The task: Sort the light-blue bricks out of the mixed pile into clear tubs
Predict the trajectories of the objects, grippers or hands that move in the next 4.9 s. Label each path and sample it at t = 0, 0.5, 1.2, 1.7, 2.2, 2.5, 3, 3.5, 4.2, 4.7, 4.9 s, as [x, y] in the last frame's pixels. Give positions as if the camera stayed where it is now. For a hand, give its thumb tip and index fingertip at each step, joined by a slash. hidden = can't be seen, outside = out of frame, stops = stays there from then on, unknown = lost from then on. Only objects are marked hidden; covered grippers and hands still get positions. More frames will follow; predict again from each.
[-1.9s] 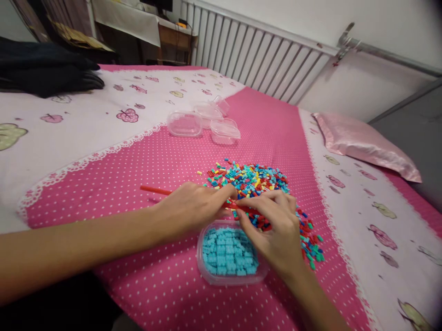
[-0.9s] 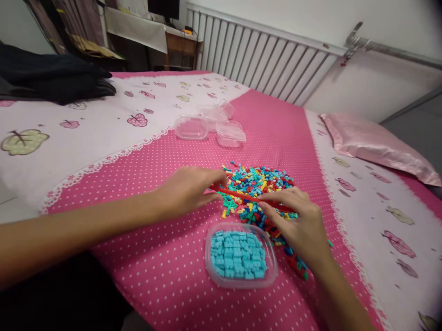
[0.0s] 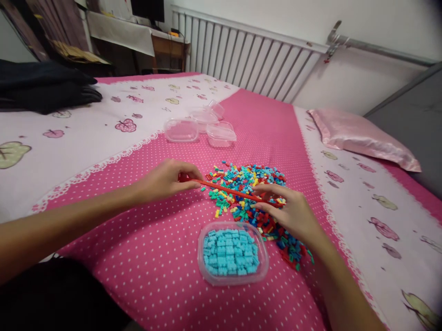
long thin red stick: [228, 190] [222, 202] [218, 199] [217, 198] [218, 197] [219, 198] [187, 168] [157, 159] [153, 157] stops
left hand: [201, 185]/[202, 184] [192, 192]/[190, 192] [196, 198]/[195, 198] [197, 196]/[196, 196] [197, 195]/[197, 194] [199, 196]/[199, 195] [172, 168]/[171, 168] [155, 162]/[152, 155] [209, 179]/[215, 173] [208, 200]/[221, 193] [212, 210]/[229, 204]
right hand: [255, 202]/[252, 191] [245, 208]/[239, 204] [246, 204]/[243, 205] [246, 204]/[243, 206] [247, 202]/[243, 204] [242, 204]/[237, 203] [249, 196]/[247, 179] [248, 200]/[244, 185] [264, 190]/[259, 182] [285, 194]/[281, 187] [270, 199]/[264, 189]

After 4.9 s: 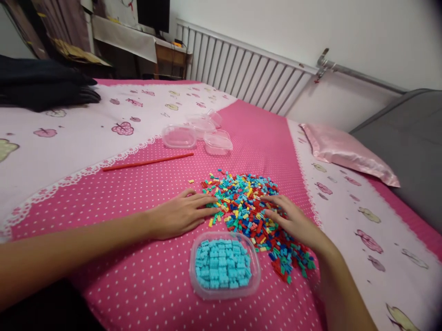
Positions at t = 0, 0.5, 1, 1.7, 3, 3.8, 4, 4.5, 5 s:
left hand: [206, 219]/[224, 213] [205, 217]/[218, 212] [206, 215]/[214, 212] [206, 218]/[210, 214] stops
right hand: [263, 210]/[258, 199] [256, 225]/[246, 218] [265, 215]/[256, 217] [234, 236]/[233, 239] [255, 211]/[251, 209] [246, 220]/[239, 220] [228, 251]/[218, 255] [230, 241]/[218, 240] [243, 214]/[239, 212]

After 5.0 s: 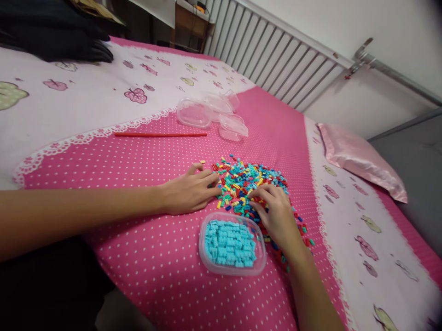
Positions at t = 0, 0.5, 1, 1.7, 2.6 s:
right hand: [252, 201]/[247, 198] [254, 202]/[252, 200] [231, 229]/[221, 227] [250, 202]/[249, 203] [246, 221]/[238, 226]

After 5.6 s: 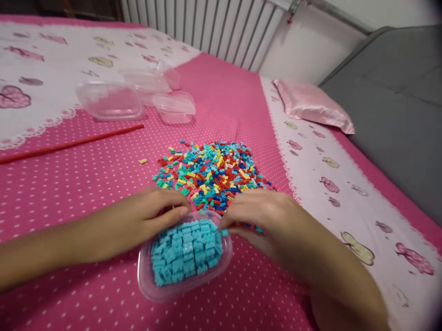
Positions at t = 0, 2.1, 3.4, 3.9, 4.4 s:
left hand: [193, 215]/[186, 226] [182, 232]/[191, 236] [180, 229]/[191, 228] stops
right hand: [227, 229]/[221, 240] [250, 189]/[239, 185] [272, 203]/[268, 205] [274, 211]/[270, 200] [283, 204]/[273, 204]

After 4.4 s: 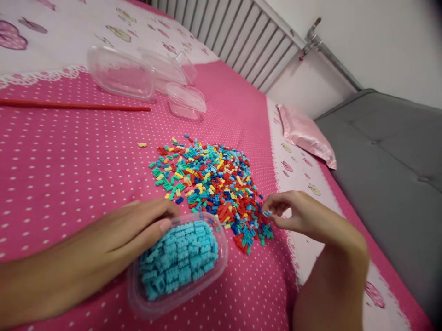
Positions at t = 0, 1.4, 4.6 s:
left hand: [174, 221]/[179, 224] [176, 223]/[174, 239] [190, 300]/[210, 258]
right hand: [274, 219]/[265, 217] [211, 237]/[211, 242] [248, 229]/[235, 230]

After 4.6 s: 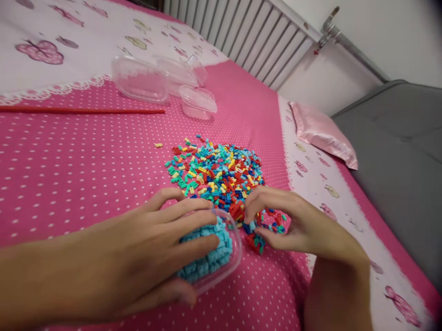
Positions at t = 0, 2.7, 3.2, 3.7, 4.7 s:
light-blue brick: hidden hidden hidden [274, 221] [203, 228]
right hand: [261, 226]/[248, 226] [270, 233]/[263, 225] [274, 230]/[265, 227] [279, 223]/[272, 223] [204, 235]/[197, 226]

